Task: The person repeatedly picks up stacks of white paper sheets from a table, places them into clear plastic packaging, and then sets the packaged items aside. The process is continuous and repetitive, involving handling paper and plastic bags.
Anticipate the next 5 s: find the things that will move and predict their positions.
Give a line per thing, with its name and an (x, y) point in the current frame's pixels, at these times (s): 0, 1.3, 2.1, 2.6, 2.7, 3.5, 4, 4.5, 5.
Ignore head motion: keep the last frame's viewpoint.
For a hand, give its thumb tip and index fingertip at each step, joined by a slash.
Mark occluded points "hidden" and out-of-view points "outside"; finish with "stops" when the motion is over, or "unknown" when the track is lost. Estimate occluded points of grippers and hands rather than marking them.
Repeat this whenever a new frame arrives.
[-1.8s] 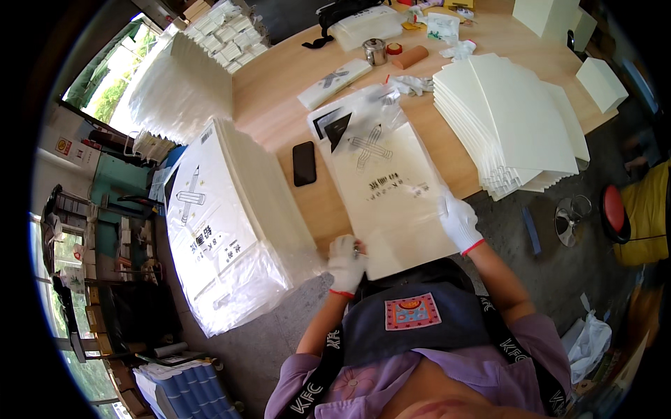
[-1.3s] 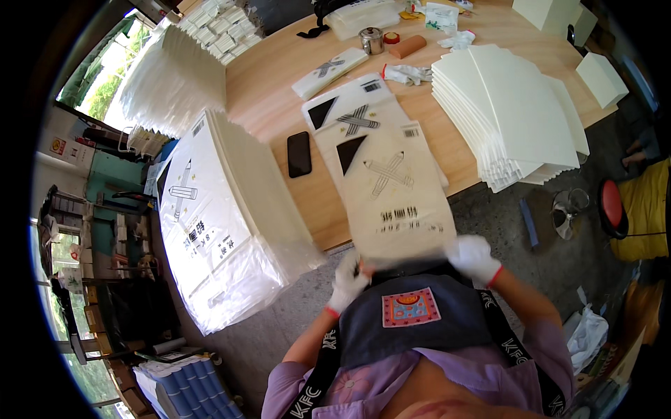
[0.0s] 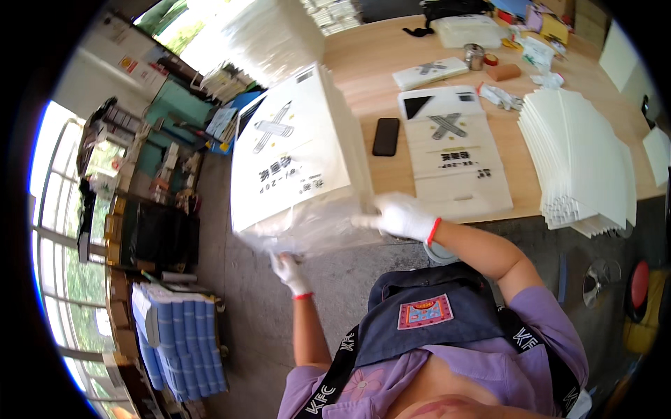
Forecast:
clear printed plastic bag: (453, 150) (464, 162) (491, 161) (490, 154) (491, 155) (475, 175) (441, 165) (462, 146) (453, 170)
bundle of white paper sheets: (587, 152) (587, 152) (587, 152) (588, 158) (592, 159) (538, 191) (479, 208) (466, 164) (453, 202)
left hand: (281, 248)/(291, 251) (447, 137)/(448, 133) (506, 220)/(511, 215) (539, 198)/(542, 191) (545, 196)/(546, 193) (509, 233)/(519, 197) (484, 241)/(493, 210) (496, 211)/(513, 203) (407, 230)/(405, 227)
right hand: (357, 224)/(382, 223) (485, 191)/(487, 197) (509, 213)/(511, 205) (566, 193)/(572, 190) (572, 190)/(577, 188) (536, 221)/(537, 213) (507, 229)/(512, 226) (467, 205)/(473, 182) (495, 226)/(501, 227)

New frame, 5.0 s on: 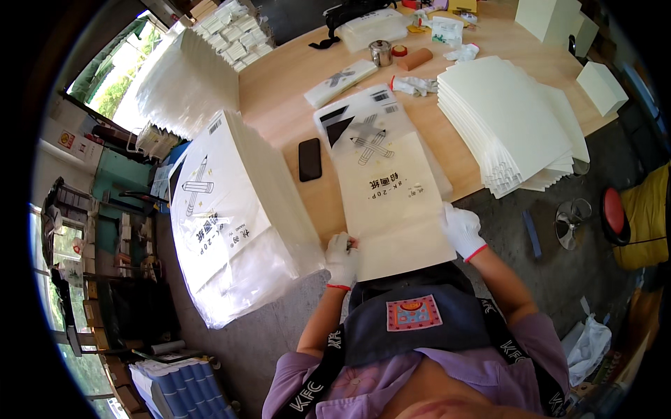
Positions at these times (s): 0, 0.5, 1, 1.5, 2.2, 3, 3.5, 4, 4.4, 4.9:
clear printed plastic bag: (383, 173) (394, 213) (392, 194) (224, 205) (213, 208) stops
bundle of white paper sheets: (393, 202) (394, 211) (392, 191) (220, 195) (213, 201) stops
clear printed plastic bag: hidden (379, 153) (379, 153) (379, 153) (379, 153) (379, 153) (379, 153) (379, 153) (380, 153) (390, 170)
left hand: (355, 244)/(352, 241) (384, 290)/(374, 290) (369, 259)/(372, 259) (182, 307)/(189, 304) (386, 228)/(381, 226) (394, 188)/(388, 175) (397, 188)/(397, 177) (401, 193)/(395, 184) (393, 194)/(393, 194) (380, 159)/(379, 148)
right hand: (441, 213)/(449, 212) (451, 279)/(455, 276) (462, 220)/(462, 221) (311, 204)/(307, 211) (408, 263)/(416, 261) (412, 219)/(412, 225) (423, 239)/(424, 246) (422, 244)/(422, 249) (418, 213)/(417, 219) (441, 199)/(448, 206)

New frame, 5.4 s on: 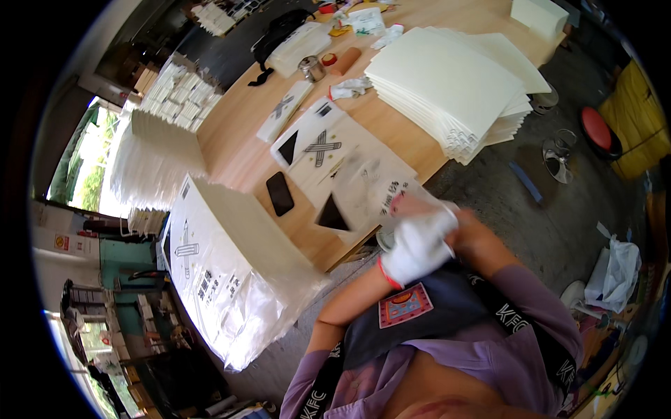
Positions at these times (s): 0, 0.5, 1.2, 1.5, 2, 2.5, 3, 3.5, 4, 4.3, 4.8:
clear printed plastic bag: (372, 199) (352, 178) (340, 176) (352, 197) (316, 186) (340, 182) (353, 199) (353, 194) (354, 216) (232, 264) (206, 275)
bundle of white paper sheets: (454, 82) (453, 81) (429, 156) (432, 150) (393, 203) (362, 192) (363, 215) (350, 188) (352, 210) (226, 257) (203, 270)
left hand: (442, 226)/(453, 210) (391, 183)/(391, 171) (374, 180)/(375, 159) (412, 202)/(399, 167) (389, 245)/(387, 225) (388, 215)/(389, 202) (357, 271)/(351, 274) (358, 277)/(354, 275) (357, 264)/(353, 264) (241, 340)/(246, 342) (266, 335)/(271, 332)
right hand: (379, 196)/(379, 191) (476, 140)/(472, 121) (483, 155)/(472, 151) (440, 175)/(441, 167) (411, 197)/(411, 198) (383, 210)/(376, 193) (434, 226)/(441, 222) (443, 221)/(451, 225) (415, 232)/(408, 232) (321, 235)/(313, 237) (292, 296)/(292, 262)

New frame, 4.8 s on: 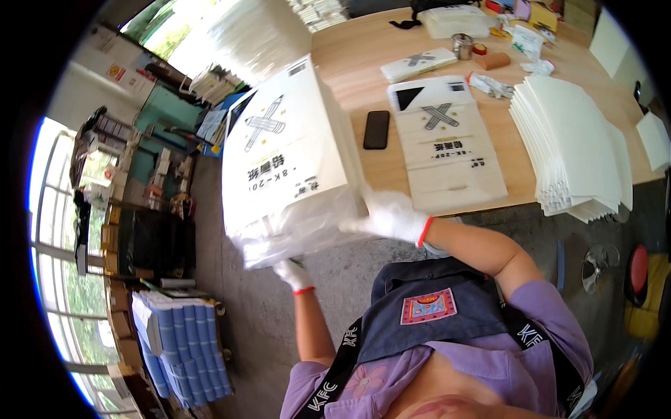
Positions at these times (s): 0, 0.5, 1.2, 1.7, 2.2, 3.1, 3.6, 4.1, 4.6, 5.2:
clear printed plastic bag: (447, 141) (447, 141) (453, 143) (459, 147) (477, 148) (466, 143) (470, 150) (463, 132) (450, 174) (450, 205)
bundle of white paper sheets: (575, 140) (575, 140) (575, 140) (575, 140) (575, 140) (531, 181) (501, 191) (473, 174) (452, 194) (451, 202)
left hand: (283, 248)/(290, 247) (456, 189)/(450, 183) (446, 154)/(445, 156) (481, 169)/(488, 159) (492, 192)/(494, 188) (504, 206)/(506, 180) (467, 143)/(472, 119) (488, 210)/(507, 199) (459, 238)/(465, 229) (407, 274)/(400, 277)
right hand: (347, 226)/(363, 196) (466, 254)/(470, 257) (462, 162)/(458, 172) (471, 170)/(467, 164) (531, 198)/(535, 191) (548, 215)/(543, 203) (523, 237)/(530, 234) (482, 186)/(479, 181) (494, 223)/(498, 212) (481, 283)/(485, 284)

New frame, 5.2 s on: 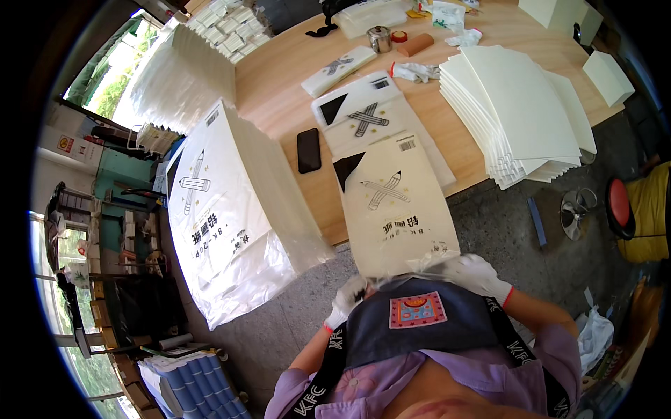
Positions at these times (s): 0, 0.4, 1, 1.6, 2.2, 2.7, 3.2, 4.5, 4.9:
clear printed plastic bag: (396, 209) (390, 185) (290, 184) (200, 211) stops
bundle of white paper sheets: (396, 205) (388, 175) (287, 171) (199, 202) stops
clear printed plastic bag: (370, 120) (370, 120) (370, 120) (370, 120) (370, 120) (370, 120) (412, 144) (443, 160) (405, 158)
bundle of white paper sheets: (522, 108) (522, 108) (522, 108) (522, 108) (522, 108) (522, 108) (522, 108) (536, 107) (475, 167)
left hand: (372, 287)/(367, 291) (361, 279)/(357, 280) (274, 276)/(256, 269) (188, 277)/(184, 264) (368, 255)/(369, 253) (397, 181)/(395, 182) (383, 144)/(382, 139) (471, 168)/(473, 163) (424, 163)/(428, 161)
right hand: (450, 276)/(455, 275) (464, 254)/(470, 255) (374, 201)/(359, 199) (254, 237)/(242, 198) (408, 258)/(404, 249) (433, 251)/(431, 243) (404, 160)/(402, 162) (518, 152)/(523, 149) (525, 186)/(527, 179)

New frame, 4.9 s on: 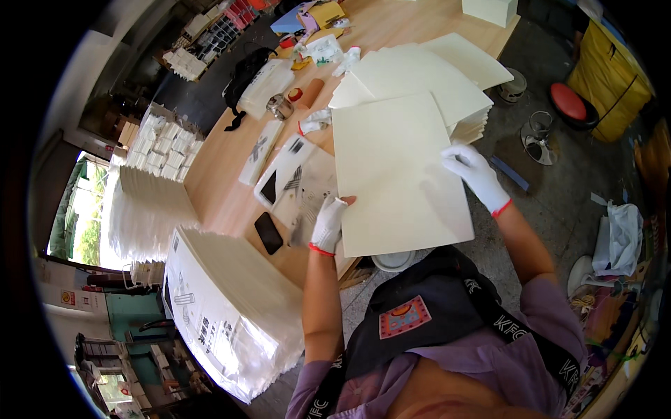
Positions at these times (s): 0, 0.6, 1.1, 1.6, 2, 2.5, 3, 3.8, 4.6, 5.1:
clear printed plastic bag: (312, 209) (313, 213) (308, 184) (327, 218) (345, 229) (347, 220) (337, 228) (202, 312) stops
bundle of white paper sheets: (398, 173) (370, 201) (360, 211) (344, 229) (361, 244) (343, 214) (333, 221) (200, 306) stops
left hand: (353, 197)/(358, 192) (290, 209)/(287, 183) (371, 241)/(377, 219) (376, 245)/(375, 238) (354, 300)/(350, 305) (362, 300)/(357, 301) (341, 271)/(341, 273) (328, 344)/(323, 342) (340, 219)/(342, 219) (350, 225)/(341, 220)
right hand: (445, 161)/(445, 153) (416, 216)/(427, 204) (371, 202)/(368, 203) (389, 226)/(387, 214) (426, 241)/(432, 239) (436, 241)/(443, 239) (395, 233)/(387, 234) (303, 278)/(319, 288) (374, 230)/(376, 239) (367, 248)/(374, 255)

